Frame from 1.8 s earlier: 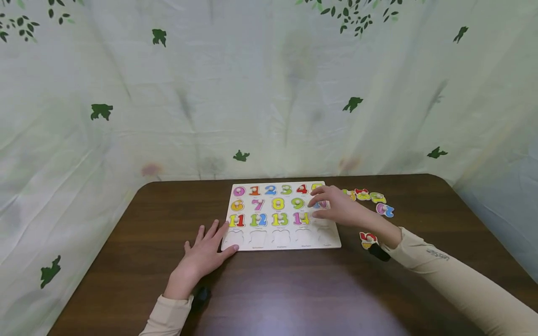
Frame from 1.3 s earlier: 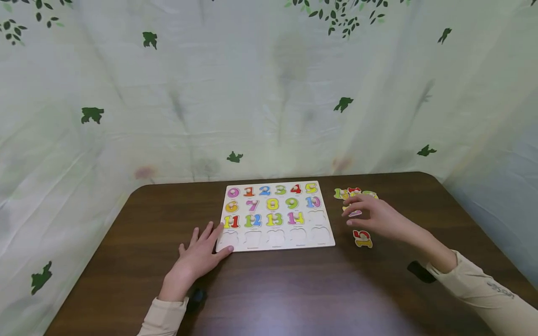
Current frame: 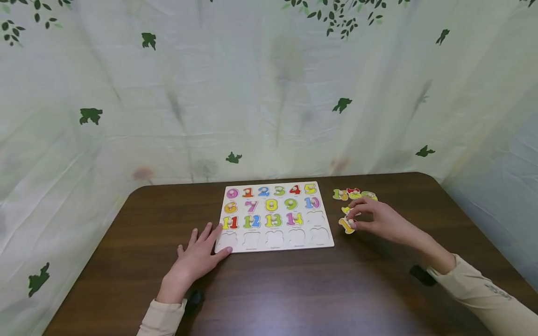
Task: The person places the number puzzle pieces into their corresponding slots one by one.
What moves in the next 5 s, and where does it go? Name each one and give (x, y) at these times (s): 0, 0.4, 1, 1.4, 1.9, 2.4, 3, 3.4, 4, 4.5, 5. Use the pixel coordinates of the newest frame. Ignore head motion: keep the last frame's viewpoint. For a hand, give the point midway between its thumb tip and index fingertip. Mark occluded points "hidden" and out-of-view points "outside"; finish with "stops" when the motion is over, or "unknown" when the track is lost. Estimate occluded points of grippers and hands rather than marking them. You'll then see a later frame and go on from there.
orange and red number 15 puzzle piece: (347, 225) (332, 216) (314, 217) stops
right hand: (342, 224) (325, 216) (310, 218) (309, 217) (332, 203) (363, 194) (365, 196) (343, 194) (332, 196) (333, 196) (328, 196)

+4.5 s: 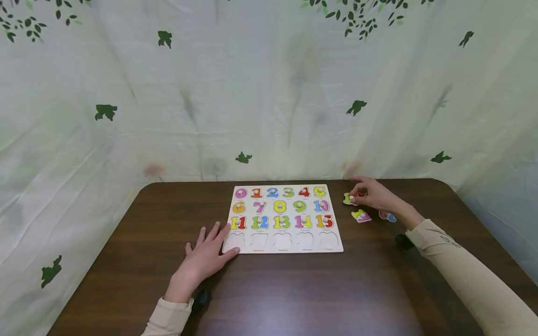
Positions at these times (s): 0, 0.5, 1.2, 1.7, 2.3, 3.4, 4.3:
green and orange number 16 puzzle piece: (349, 199) (345, 197) (299, 219) (263, 228) (237, 240) stops
right hand: (343, 200) (338, 200) (292, 218) (259, 230) (232, 240) (241, 224) (304, 210)

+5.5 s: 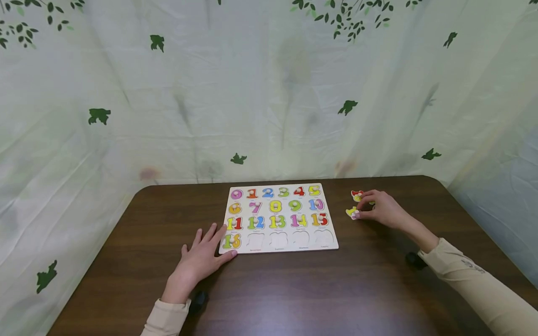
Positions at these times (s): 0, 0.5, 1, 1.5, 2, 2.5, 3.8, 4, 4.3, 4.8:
yellow and pink number 17 puzzle piece: (354, 213) (352, 212) (337, 218) (306, 225) (277, 229) (257, 238) stops
right hand: (349, 214) (345, 211) (330, 218) (300, 226) (271, 230) (251, 236) (270, 217) (286, 205) (314, 193) (346, 189)

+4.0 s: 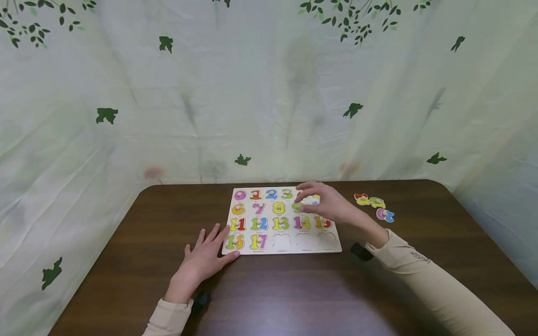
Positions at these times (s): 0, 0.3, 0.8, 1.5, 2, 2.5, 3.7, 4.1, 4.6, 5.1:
red and yellow number 18 puzzle piece: (361, 199) (361, 199) (361, 199) (360, 198) (355, 197) (336, 206) (282, 242) stops
right hand: (290, 207) (318, 195) (351, 192) (353, 197) (348, 197) (329, 206) (274, 240) (275, 238) (304, 220) (345, 204)

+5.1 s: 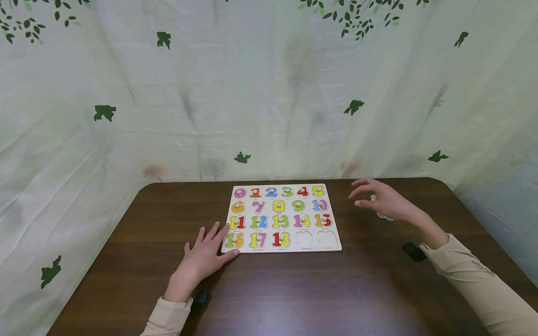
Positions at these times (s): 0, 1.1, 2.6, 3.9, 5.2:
yellow and green number 19 puzzle piece: (374, 198) (376, 201) (338, 218) (304, 239) (304, 239)
right hand: (346, 203) (370, 200) (333, 219) (299, 237) (377, 213)

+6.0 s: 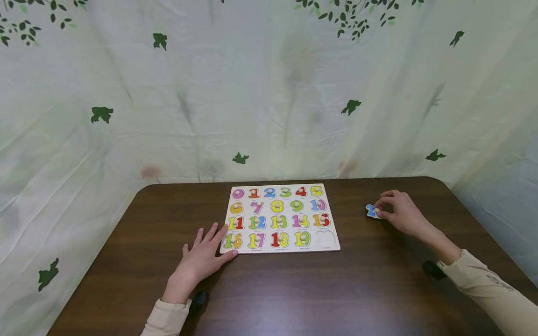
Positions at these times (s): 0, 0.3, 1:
blue and pink number 20 puzzle piece: (373, 212) (355, 216) (328, 235)
right hand: (368, 212) (350, 217) (322, 236)

